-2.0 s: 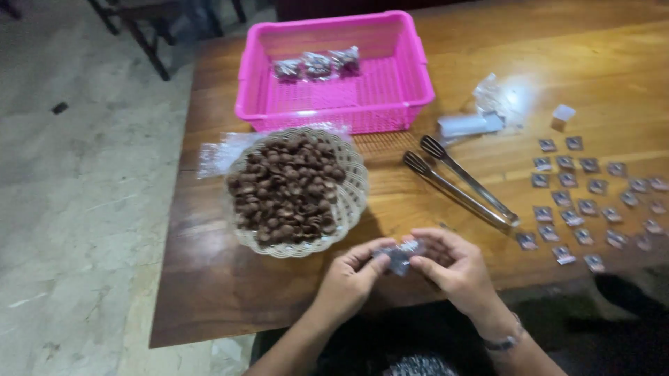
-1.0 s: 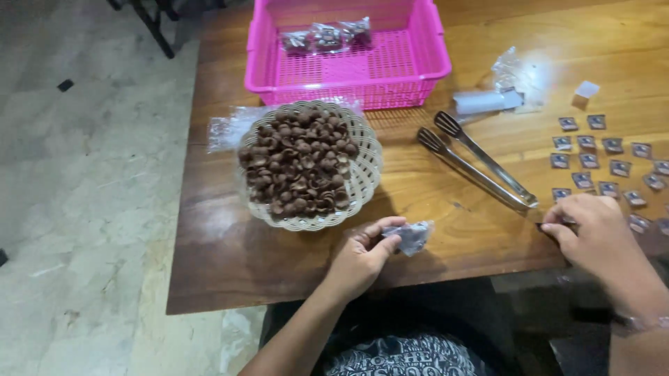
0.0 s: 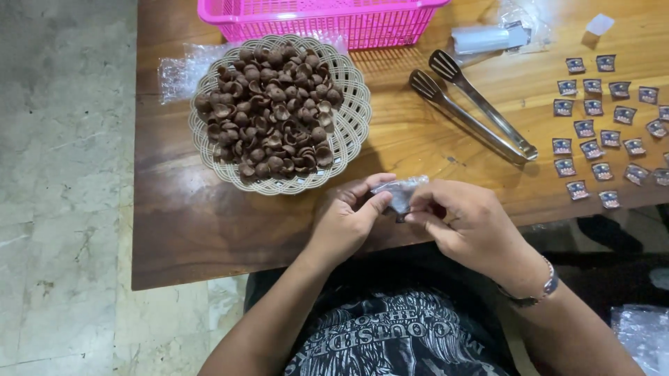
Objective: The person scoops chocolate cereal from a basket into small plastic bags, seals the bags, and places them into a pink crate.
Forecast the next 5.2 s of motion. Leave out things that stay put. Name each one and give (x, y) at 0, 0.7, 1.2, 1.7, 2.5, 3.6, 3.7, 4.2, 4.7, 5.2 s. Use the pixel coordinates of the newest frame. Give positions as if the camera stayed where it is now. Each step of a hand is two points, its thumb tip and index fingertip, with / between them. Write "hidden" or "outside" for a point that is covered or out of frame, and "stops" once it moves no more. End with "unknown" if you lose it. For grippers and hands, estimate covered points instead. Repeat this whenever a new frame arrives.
small filled cereal packet: (401, 195) (402, 200) (401, 195) (441, 104) outside stops
small dark label sticker: (402, 217) (402, 210) (402, 206) hidden hidden outside stops
clear open-top plastic bag: hidden hidden hidden hidden hidden (433, 99) (436, 148) (406, 195) (396, 184) (393, 177)
left hand: (388, 195)/(396, 178) (396, 210)/(402, 174) (390, 208)/(391, 161) (379, 220)/(377, 171) (383, 225)/(397, 209) (386, 219)/(377, 168) (388, 230)/(364, 152) (380, 218)/(374, 218) (396, 238)/(385, 236) (390, 218)/(377, 220)
right hand: (412, 214)/(413, 209) (400, 208)/(408, 173) (405, 191)/(400, 175) (463, 88)/(455, 75) outside/(330, 11) (496, 109)/(500, 103) (487, 155)/(485, 146) (450, 185)/(446, 157) (386, 242)/(392, 241) (397, 229)/(393, 226)

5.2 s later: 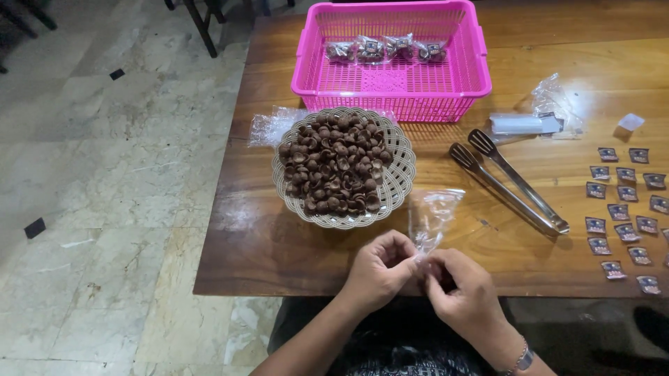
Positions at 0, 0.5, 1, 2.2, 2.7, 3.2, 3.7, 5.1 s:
clear open-top plastic bag: (431, 225) (439, 237) (440, 229) (437, 233) (436, 309) (376, 332) (378, 316) (375, 256)
metal tongs with black slotted tips: (509, 185) (509, 185) (509, 185) (509, 185) (509, 185) (509, 185) (509, 185) (480, 190)
left hand: (425, 259)/(413, 260) (439, 271)/(417, 265) (421, 255)/(417, 248) (416, 256)/(426, 241) (424, 303)/(432, 296) (388, 303)/(393, 298) (374, 315)/(377, 296) (391, 266)/(388, 251)
right hand: (430, 272)/(426, 268) (443, 275)/(452, 278) (430, 271)/(451, 271) (449, 259)/(456, 250) (452, 322)/(454, 321) (417, 306)/(415, 309) (402, 303)/(405, 304) (482, 206)/(474, 171)

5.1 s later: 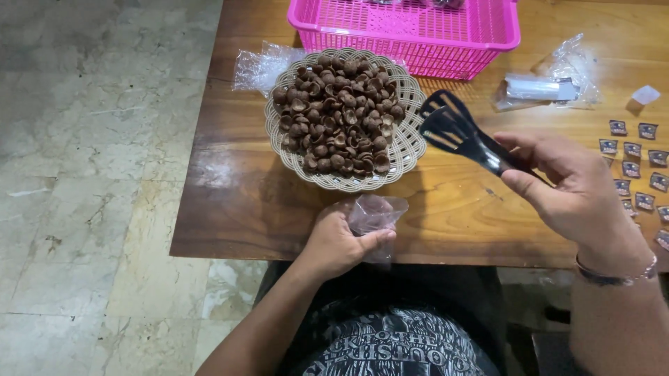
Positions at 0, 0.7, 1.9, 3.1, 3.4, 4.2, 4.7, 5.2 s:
metal tongs with black slotted tips: (497, 157) (459, 152) (464, 150) (451, 167) (449, 156) (449, 166) (445, 159) (442, 187)
left hand: (395, 235)/(390, 218) (390, 234)/(386, 212) (386, 231)/(385, 208) (386, 234)/(384, 209) (385, 234)/(384, 210) (384, 233)/(382, 206) (384, 233)/(384, 212) (387, 233)/(384, 220)
right hand: (502, 175)/(498, 135) (470, 166)/(459, 136) (476, 166)/(465, 139) (464, 185)/(454, 149) (461, 175)/(452, 140) (463, 182)/(453, 152) (460, 172)/(448, 151) (467, 202)/(445, 172)

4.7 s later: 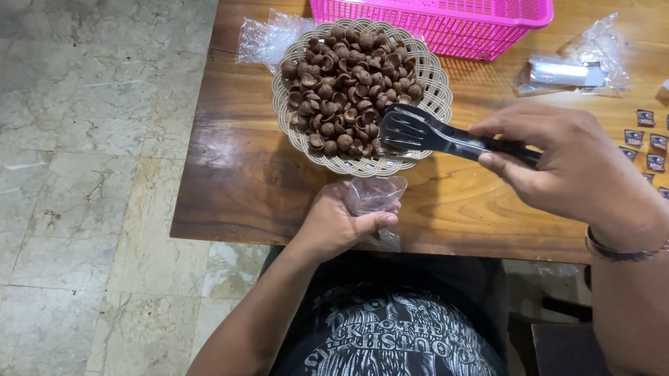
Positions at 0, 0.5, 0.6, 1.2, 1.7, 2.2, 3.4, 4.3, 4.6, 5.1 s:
clear open-top plastic bag: (376, 206) (376, 207) (376, 208) (378, 206) (378, 206) (378, 206) (376, 208) hidden hidden (392, 205)
metal tongs with black slotted tips: (468, 144) (466, 174) (463, 177) (498, 135) (486, 145) (480, 143) (466, 178) (434, 225) (451, 209) (473, 158)
left hand: (397, 221)/(397, 199) (400, 221)/(397, 207) (399, 220)/(386, 223) (399, 221)/(395, 208) (398, 221)/(394, 210) (398, 221)/(393, 205) (401, 222)/(393, 225) (416, 227)/(414, 192) (428, 237)/(422, 207) (406, 236)/(407, 211)
right hand: (483, 159)/(472, 135) (492, 192)/(470, 159) (486, 195)/(465, 160) (520, 155)/(514, 119) (505, 158)/(497, 131) (501, 167)/(492, 129) (496, 199)/(478, 160) (424, 231)/(412, 197) (449, 204)/(428, 197) (462, 206)/(458, 173)

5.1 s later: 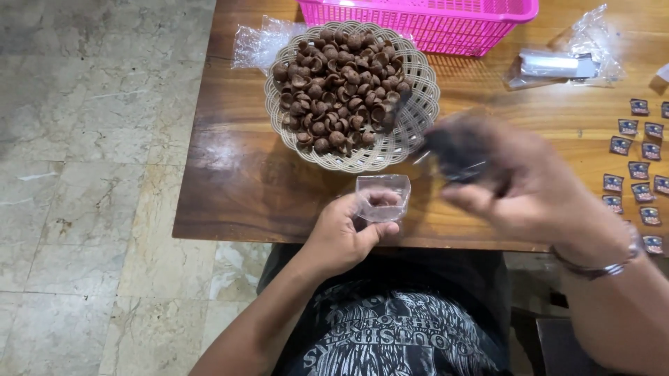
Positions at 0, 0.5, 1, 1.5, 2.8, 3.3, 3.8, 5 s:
clear open-top plastic bag: (382, 200) (370, 201) (370, 203) (368, 194) (365, 195) stops
metal tongs with black slotted tips: (452, 149) (446, 121) (375, 139) (447, 137) (424, 139) (448, 158) (457, 131) (448, 133)
left hand: (396, 230)/(397, 205) (391, 228)/(391, 213) (392, 231)/(388, 207) (382, 216)/(383, 194) (381, 216)/(378, 220) (382, 213)/(379, 218) (381, 215)/(381, 198) (381, 213)/(379, 189)
right hand: (443, 196)/(438, 165) (444, 154)/(433, 99) (401, 153)/(377, 124) (452, 166)/(440, 124) (435, 156)/(421, 120) (456, 181)/(441, 138) (462, 159)/(450, 106) (454, 167)/(440, 112)

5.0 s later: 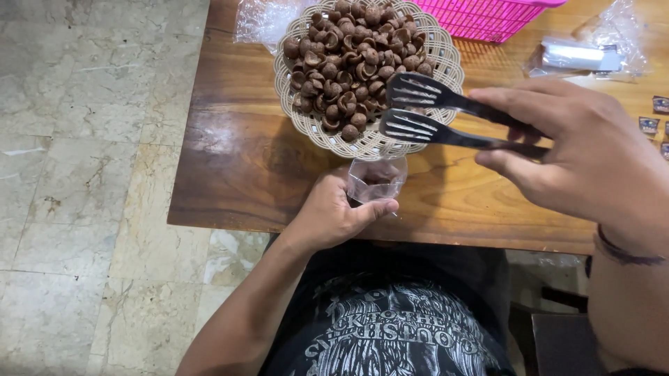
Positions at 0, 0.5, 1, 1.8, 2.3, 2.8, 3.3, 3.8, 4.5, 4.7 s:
metal tongs with black slotted tips: (476, 122) (442, 121) (469, 128) (429, 129) (473, 132) (477, 117) (452, 119) (460, 154) (455, 117) (472, 124)
left hand: (396, 205)/(394, 180) (394, 206)/(374, 218) (393, 206)/(389, 210) (394, 206)/(389, 209) (393, 206)/(391, 204) (392, 205)/(392, 197) (392, 206)/(377, 217) (392, 206)/(386, 204) (391, 220)/(389, 197) (390, 222)/(387, 205)
right hand: (480, 159)/(468, 98) (452, 144)/(439, 103) (475, 152)/(461, 125) (435, 152)/(422, 111) (480, 158)/(467, 116) (483, 153)/(470, 95) (468, 142)/(450, 104) (475, 182)/(457, 123) (474, 138)/(459, 101) (480, 148)/(474, 108)

